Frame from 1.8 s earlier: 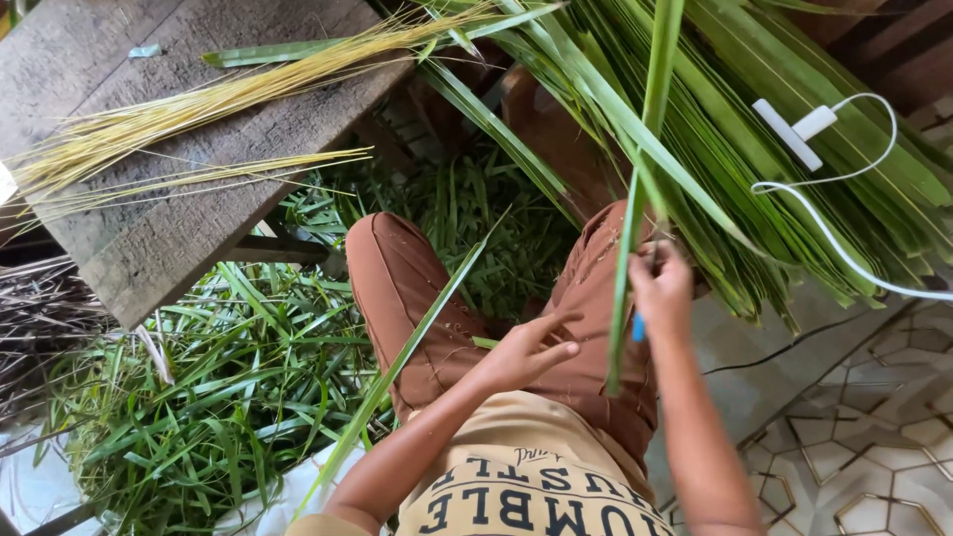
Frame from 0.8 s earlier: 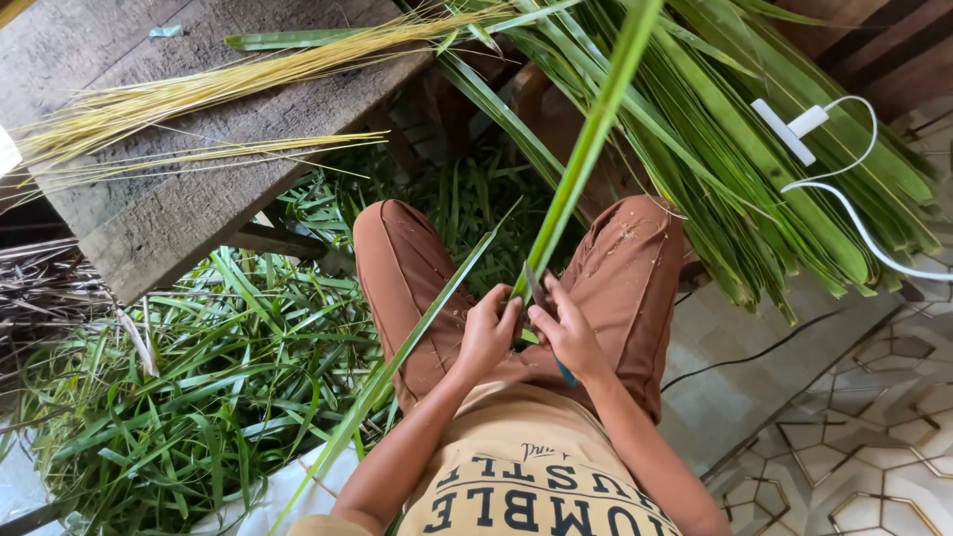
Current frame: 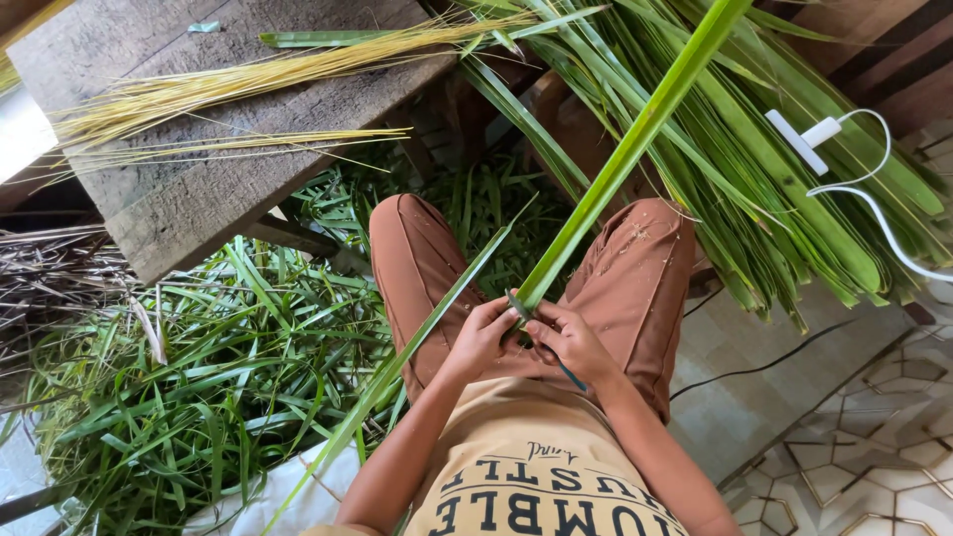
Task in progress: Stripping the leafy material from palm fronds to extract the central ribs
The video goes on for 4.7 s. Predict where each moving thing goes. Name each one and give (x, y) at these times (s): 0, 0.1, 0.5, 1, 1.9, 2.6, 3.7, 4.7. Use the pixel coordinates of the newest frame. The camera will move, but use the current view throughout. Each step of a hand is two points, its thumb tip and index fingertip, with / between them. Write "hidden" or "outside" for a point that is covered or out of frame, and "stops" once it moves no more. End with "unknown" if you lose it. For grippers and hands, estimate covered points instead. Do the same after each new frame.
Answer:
small knife with blue handle: (542, 337) (541, 336) (551, 346) (546, 343) (546, 325) (562, 297) (556, 301) (545, 284)
green palm leaflet with central rib: (628, 152) (627, 151) (598, 161) (599, 164) (596, 192) (584, 171) (570, 164) (569, 171)
left hand: (515, 309)/(523, 315) (512, 305)/(518, 318) (529, 353)/(529, 331) (494, 367)/(494, 353) (517, 323)/(507, 276) (503, 332)/(497, 339) (492, 343)/(495, 319) (516, 309)/(502, 270)
right hand: (525, 319)/(523, 332) (530, 324)/(519, 314) (533, 319)/(521, 303) (531, 322)/(520, 312) (536, 308)/(526, 289) (552, 278)/(547, 254) (546, 270)/(541, 245) (539, 251)/(544, 218)

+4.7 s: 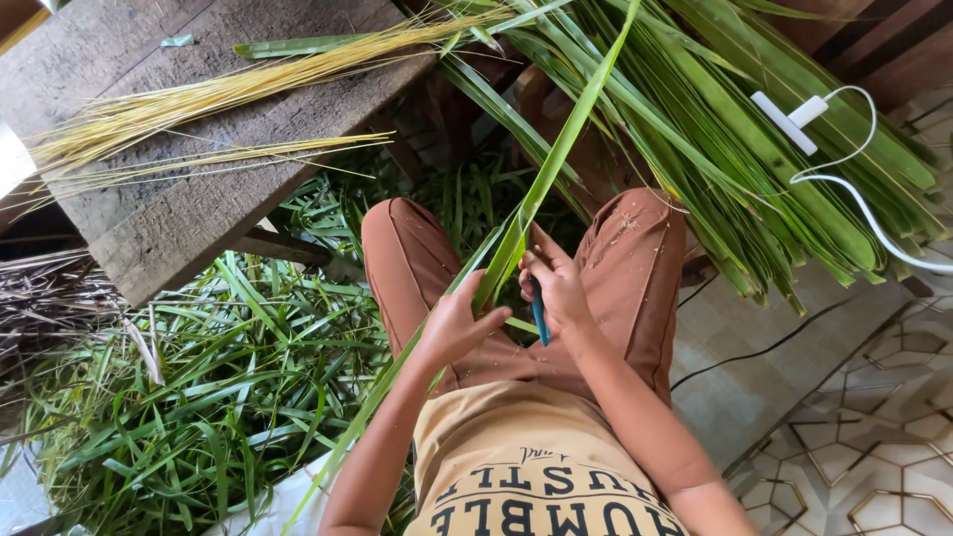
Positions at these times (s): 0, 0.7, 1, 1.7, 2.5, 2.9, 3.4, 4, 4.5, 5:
small knife with blue handle: (535, 286) (542, 293) (554, 282) (546, 298) (562, 278) (543, 283) (590, 239) (519, 332) (521, 324) (529, 324)
green palm leaflet with central rib: (551, 171) (543, 200) (543, 218) (534, 225) (534, 256) (515, 275) (440, 314) (459, 281) (482, 294) (490, 294)
left hand: (505, 313)/(490, 275) (500, 319)/(490, 283) (491, 316)/(488, 302) (504, 302)/(504, 293) (501, 324)/(501, 302) (486, 320)/(496, 294) (407, 334)/(426, 325) (470, 264)/(472, 265) (500, 285)/(497, 293) (498, 279)/(500, 297)
right hand: (526, 253)/(529, 220) (533, 255)/(537, 224) (545, 246)/(548, 215) (537, 263)/(539, 232) (559, 255)/(561, 222) (538, 257)/(539, 220) (583, 216)/(590, 179) (513, 320)/(499, 285) (515, 312)/(505, 274) (523, 312)/(512, 274)

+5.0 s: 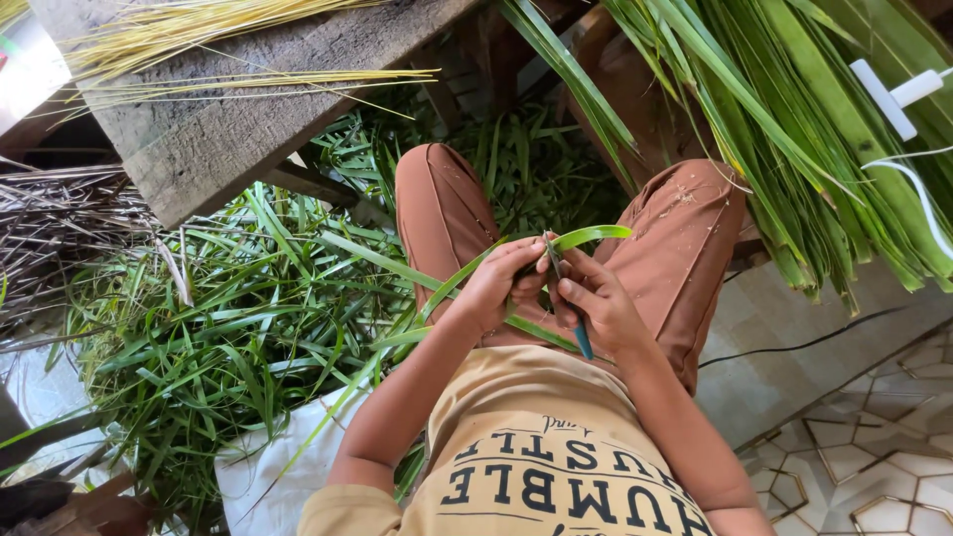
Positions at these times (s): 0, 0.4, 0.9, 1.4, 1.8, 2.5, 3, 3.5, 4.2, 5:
small knife with blue handle: (566, 295) (578, 284) (612, 235) (603, 221) (559, 269) (593, 254) (560, 284) (604, 271) (565, 290) (618, 234)
green palm leaflet with central rib: (529, 259) (547, 267) (482, 267) (451, 245) (513, 245) (508, 259) (518, 240) (533, 254) (545, 254) (515, 263)
left hand: (540, 244)/(540, 263) (545, 252)/(546, 273) (470, 266)/(472, 282) (447, 229)/(454, 248) (509, 237)/(515, 254) (499, 251)/(502, 272) (512, 242)/(519, 257) (520, 263)/(524, 273) (534, 247)/(533, 268) (498, 271)/(502, 283)
right hand: (561, 282)/(555, 240) (572, 264)/(567, 224) (608, 208)/(617, 165) (594, 201)/(603, 154) (551, 248)/(548, 204) (594, 227)/(592, 179) (554, 258)/(549, 207) (601, 240)/(590, 190) (557, 275)/(545, 245) (618, 204)/(611, 168)

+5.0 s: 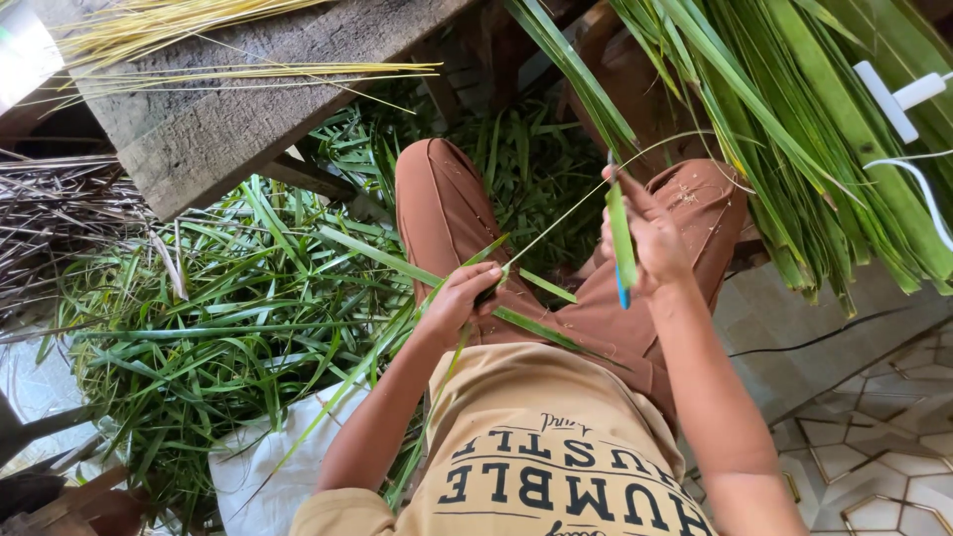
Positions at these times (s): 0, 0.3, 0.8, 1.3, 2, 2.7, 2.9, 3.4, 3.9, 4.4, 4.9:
small knife with blue handle: (618, 234) (581, 259) (586, 271) (594, 271) (567, 283) (568, 273) (566, 271) (575, 265) (611, 236) (564, 283) (627, 240)
green palm leaflet with central rib: (514, 262) (515, 245) (528, 240) (544, 243) (565, 237) (556, 219) (552, 218) (557, 216) (544, 233) (555, 218) (498, 227)
left hand: (497, 270)/(501, 281) (506, 248)/(512, 261) (520, 250)/(527, 266) (525, 261)/(530, 265) (534, 244)/(536, 259) (508, 266)/(517, 277) (506, 264)/(515, 275) (516, 258)/(526, 267) (489, 279)/(501, 285) (509, 264)/(520, 272) (463, 277)/(474, 284)
right hand: (618, 204)/(612, 168) (572, 237)/(573, 185) (575, 243)/(569, 199) (586, 239)/(575, 193) (557, 268)/(548, 240) (559, 253)/(555, 219) (555, 250)/(551, 216) (566, 256)/(563, 212) (603, 218)/(604, 170) (552, 267)/(546, 224) (617, 218)/(617, 172)

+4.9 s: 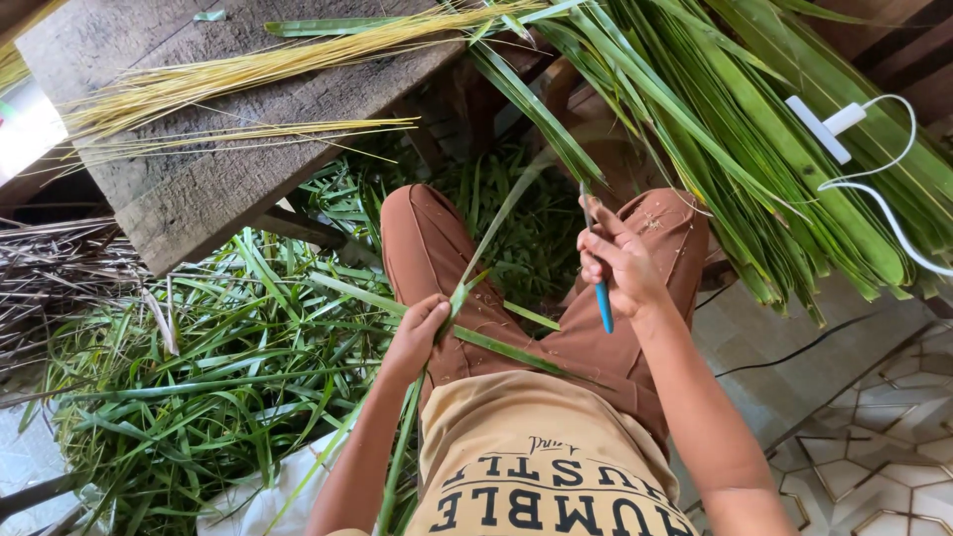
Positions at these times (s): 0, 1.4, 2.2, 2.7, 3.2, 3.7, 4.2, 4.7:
small knife with blue handle: (596, 259) (536, 326) (535, 310) (553, 286) (551, 294) (575, 272) (570, 282) (539, 315)
green palm leaflet with central rib: (476, 256) (551, 226) (526, 222) (533, 241) (527, 223) (553, 225) (570, 216) (577, 197)
left hand: (446, 306)/(457, 311) (494, 293)/(496, 304) (490, 305)/(499, 315) (484, 307)/(492, 320) (473, 296)/(482, 308) (479, 304)/(487, 315) (494, 302)/(500, 303) (511, 285)/(517, 296)
right hand: (584, 239)/(580, 197) (520, 315)/(508, 285) (520, 305)/(516, 256) (539, 276)/(533, 233) (537, 281)/(532, 233) (564, 255)/(558, 213) (559, 269)/(550, 225) (529, 308)/(516, 275)

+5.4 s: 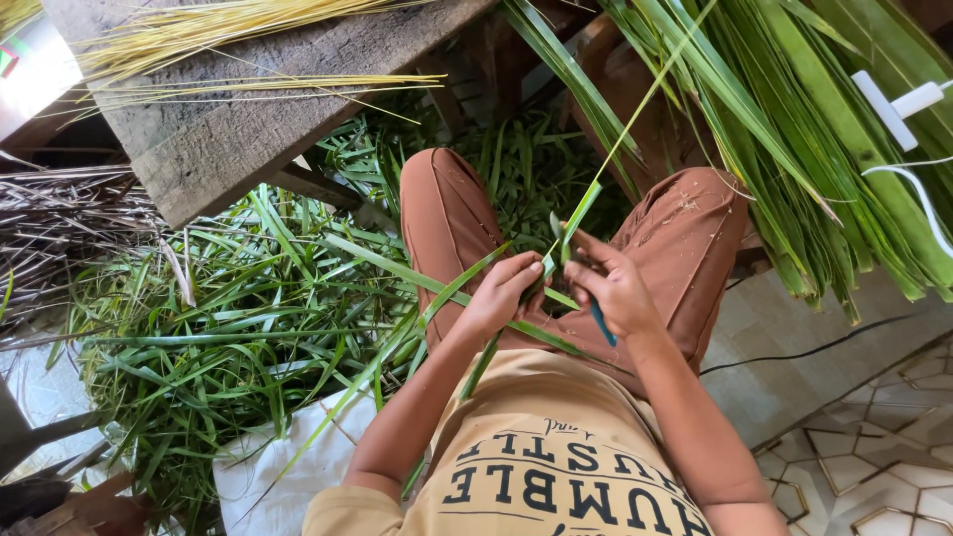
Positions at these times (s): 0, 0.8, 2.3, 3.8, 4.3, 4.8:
small knife with blue handle: (582, 280) (625, 235) (619, 241) (572, 297) (592, 274) (569, 291)
green palm leaflet with central rib: (610, 161) (629, 154) (629, 153) (657, 139) (637, 143) (646, 128)
left hand: (535, 266)/(550, 273) (516, 277)/(528, 284) (515, 279)/(519, 294) (535, 264)/(536, 278) (538, 287)/(544, 277) (526, 277)/(534, 249)
right hand: (568, 267)/(565, 227) (614, 227)/(612, 175) (611, 225)/(606, 176) (559, 293)/(548, 249) (579, 256)/(578, 218) (560, 273)/(556, 227)

